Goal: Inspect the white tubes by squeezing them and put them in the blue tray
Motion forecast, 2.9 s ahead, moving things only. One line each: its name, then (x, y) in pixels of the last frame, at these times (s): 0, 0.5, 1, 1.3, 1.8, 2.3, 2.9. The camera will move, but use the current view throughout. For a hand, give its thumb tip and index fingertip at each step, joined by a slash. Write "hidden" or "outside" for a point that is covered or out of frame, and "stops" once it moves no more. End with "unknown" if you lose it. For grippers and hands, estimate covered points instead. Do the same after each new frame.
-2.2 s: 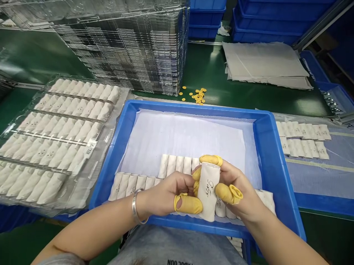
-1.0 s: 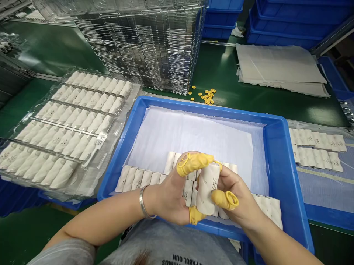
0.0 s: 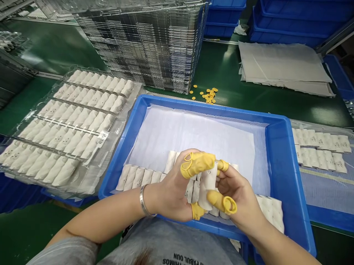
white tube with black print: (207, 187) (210, 188) (210, 192) (209, 190) (211, 195) (209, 189) (212, 193)
left hand: (210, 210)/(213, 164) (208, 213)/(210, 164) (207, 219)/(207, 163) (208, 218)/(207, 162) (207, 219)/(211, 162) (210, 210)/(214, 164) (218, 225)/(230, 180)
right hand: (199, 197)/(203, 170) (202, 201)/(202, 175) (218, 192)/(197, 179) (210, 205)/(198, 178) (219, 204)/(198, 179) (201, 212)/(202, 174) (199, 202)/(199, 182)

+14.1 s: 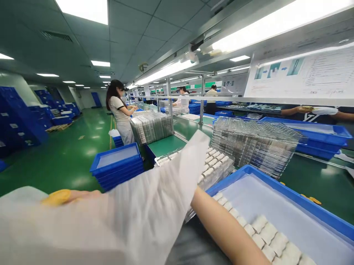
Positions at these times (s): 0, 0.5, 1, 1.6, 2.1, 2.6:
translucent white foam sheet: hidden (184, 189) (187, 176) (192, 175) stops

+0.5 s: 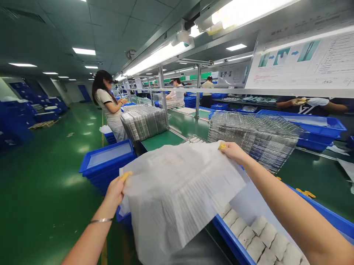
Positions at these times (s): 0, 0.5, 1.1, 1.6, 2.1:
translucent white foam sheet: (180, 191) (183, 176) (189, 175) stops
left hand: (127, 171)/(130, 173) (148, 165)/(146, 166) (159, 165)/(156, 156) (164, 173)/(161, 167) (151, 170)/(143, 167)
right hand: (215, 146)/(216, 147) (210, 145)/(212, 144) (196, 143)/(197, 139) (198, 143)/(200, 139) unknown

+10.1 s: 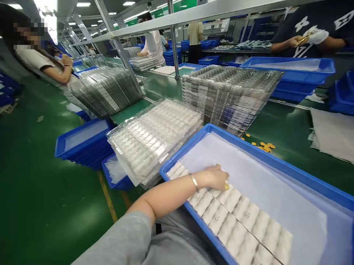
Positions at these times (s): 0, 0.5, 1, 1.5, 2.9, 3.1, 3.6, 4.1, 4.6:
white tube with black print: hidden hidden (222, 184) (258, 201) (260, 198) (261, 200) (271, 206) stops
white tube with black print: hidden (216, 189) (235, 187) (291, 215) (286, 208) (294, 213) (304, 218) (299, 213) (298, 213)
left hand: (228, 190)/(225, 182) (222, 186)/(223, 180) (250, 173)/(235, 179) (286, 209)/(278, 196) (267, 195)/(266, 182) (272, 211)/(267, 188) (276, 210)/(279, 192) (275, 205)/(276, 190) (274, 207)/(277, 189)

